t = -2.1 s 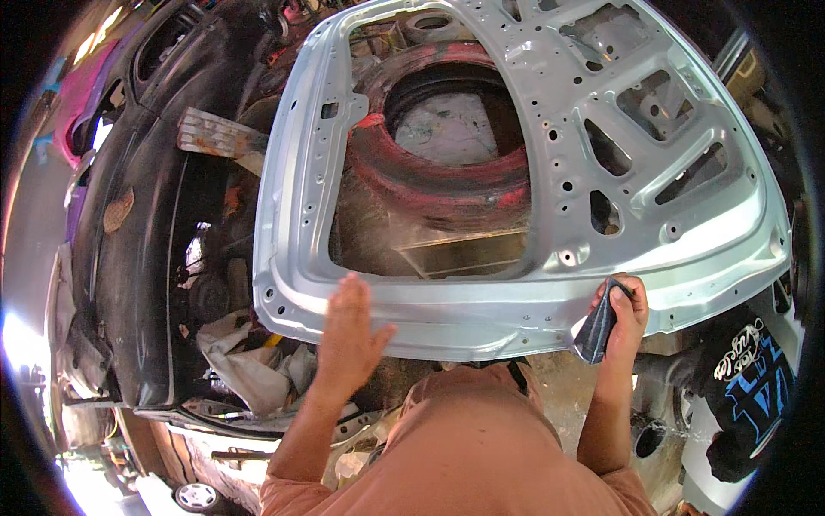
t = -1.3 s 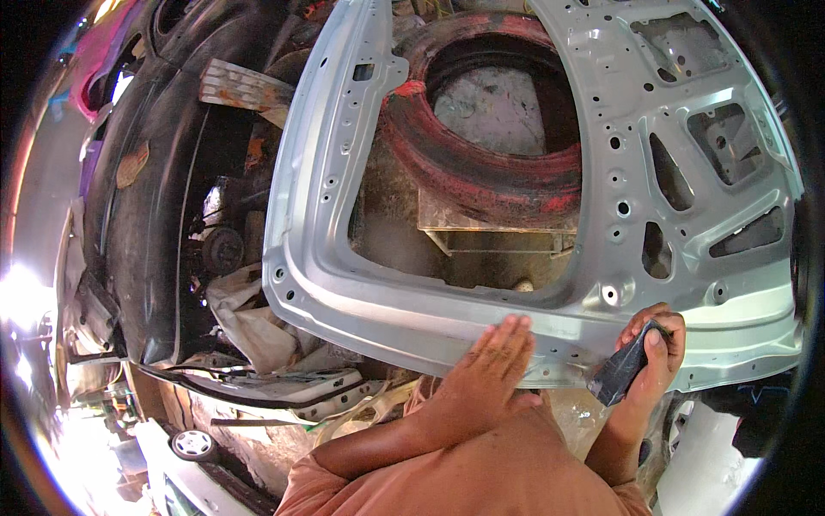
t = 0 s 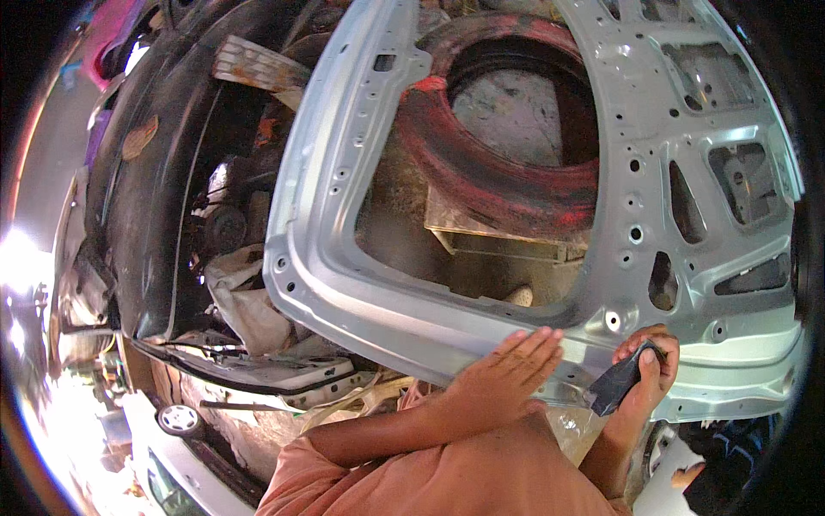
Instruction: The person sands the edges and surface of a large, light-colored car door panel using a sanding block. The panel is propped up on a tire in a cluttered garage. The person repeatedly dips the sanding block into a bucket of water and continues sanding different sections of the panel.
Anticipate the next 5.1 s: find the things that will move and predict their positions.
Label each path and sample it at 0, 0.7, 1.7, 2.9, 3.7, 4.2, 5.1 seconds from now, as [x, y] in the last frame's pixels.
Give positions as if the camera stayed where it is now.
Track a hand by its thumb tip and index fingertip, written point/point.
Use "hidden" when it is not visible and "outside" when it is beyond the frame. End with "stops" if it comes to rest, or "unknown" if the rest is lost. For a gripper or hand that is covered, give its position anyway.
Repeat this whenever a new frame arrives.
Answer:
dark folded sandpaper: [621, 379] [624, 364] [634, 356] [627, 420] [479, 318] [463, 301] [395, 273]
left hand: [540, 407]/[555, 348] [385, 320]/[337, 286] [413, 329]/[363, 300] [500, 333]/[429, 323] [549, 395]/[524, 354] [492, 383]/[499, 367] [490, 385]/[498, 365]
right hand: [646, 352]/[647, 344] [653, 330]/[656, 320] [662, 327]/[659, 308] [633, 412]/[634, 378] [474, 326]/[481, 307] [459, 316]/[463, 294] [397, 292]/[398, 268]

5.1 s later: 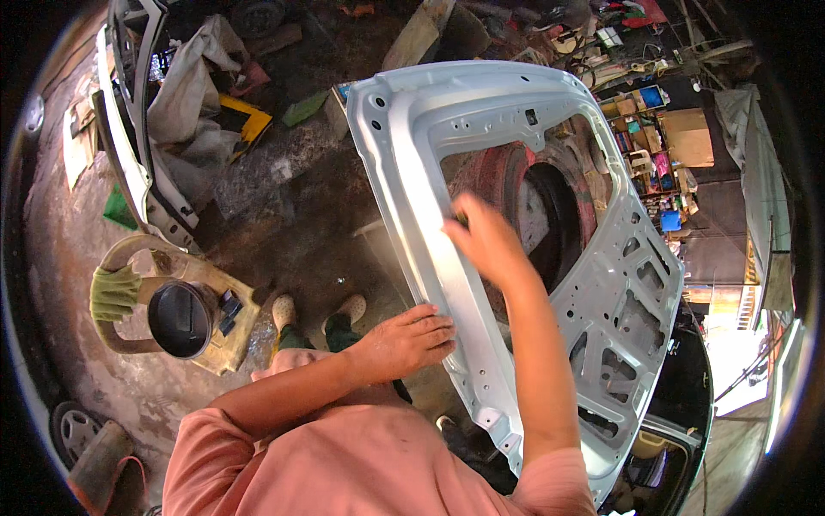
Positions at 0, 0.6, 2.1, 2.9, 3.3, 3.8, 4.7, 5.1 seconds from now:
dark folded sandpaper: [460, 219] [437, 182] [466, 466] [486, 472] [488, 463] [484, 461] [480, 468] [478, 477]
left hand: [429, 356]/[450, 345] [434, 359]/[454, 345] [474, 341]/[449, 297] [404, 261]/[400, 227] [371, 175]/[366, 143] [391, 262]/[391, 226] [405, 231]/[387, 200] [456, 313]/[412, 271]
right hand: [447, 231]/[461, 219] [428, 193]/[447, 179] [454, 467]/[469, 457] [475, 479]/[482, 465] [475, 471]/[481, 457] [474, 469]/[478, 454] [470, 478]/[476, 463] [467, 487]/[473, 471]

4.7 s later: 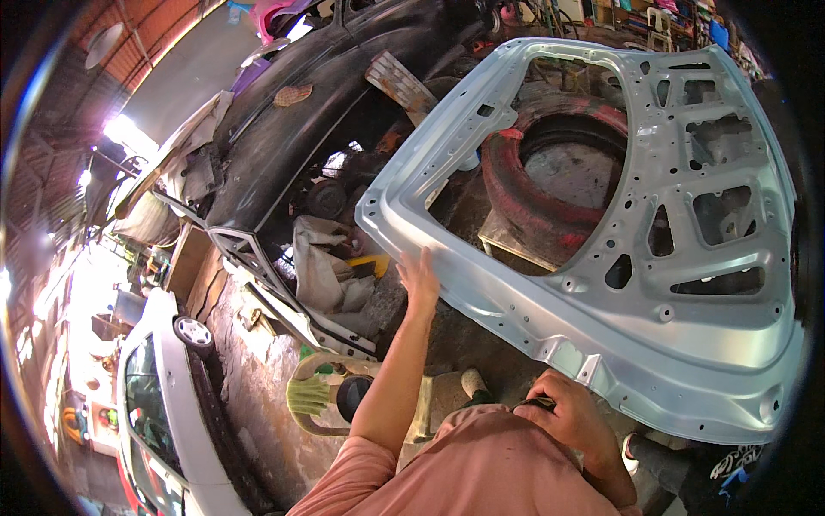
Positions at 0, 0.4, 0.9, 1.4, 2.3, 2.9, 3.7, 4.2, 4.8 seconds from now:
dark folded sandpaper: [538, 404] [543, 417] [545, 418] [499, 373] [492, 394] [480, 397] [490, 388] [459, 334] [452, 292]
left hand: [423, 254]/[410, 246] [458, 275]/[435, 273] [494, 316]/[467, 302] [476, 397]/[479, 393] [484, 408]/[479, 393] [487, 403]/[473, 386] [477, 391]/[477, 387] [442, 340]/[442, 337] [408, 268]/[410, 275]
right hand: [517, 414]/[535, 399] [523, 428]/[539, 412] [530, 422]/[538, 410] [504, 371]/[508, 359] [504, 382]/[507, 379] [491, 393]/[494, 387] [487, 392]/[491, 384] [447, 336]/[451, 329] [453, 294]/[452, 288]

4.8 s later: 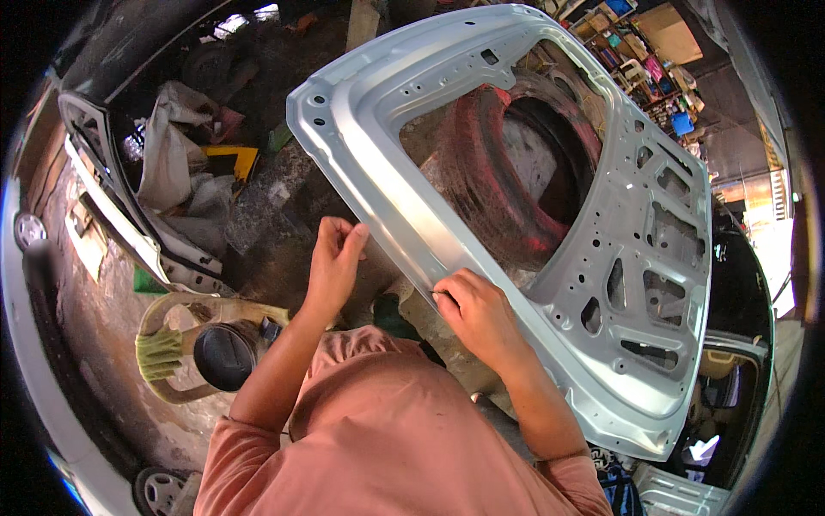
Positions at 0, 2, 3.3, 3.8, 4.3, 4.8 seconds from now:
left hand: [362, 229]/[357, 237] [359, 205]/[378, 227] [344, 182]/[359, 194] stops
right hand: [443, 297]/[443, 289] [444, 309]/[441, 299] [418, 266]/[425, 260] [433, 282]/[438, 275] stops

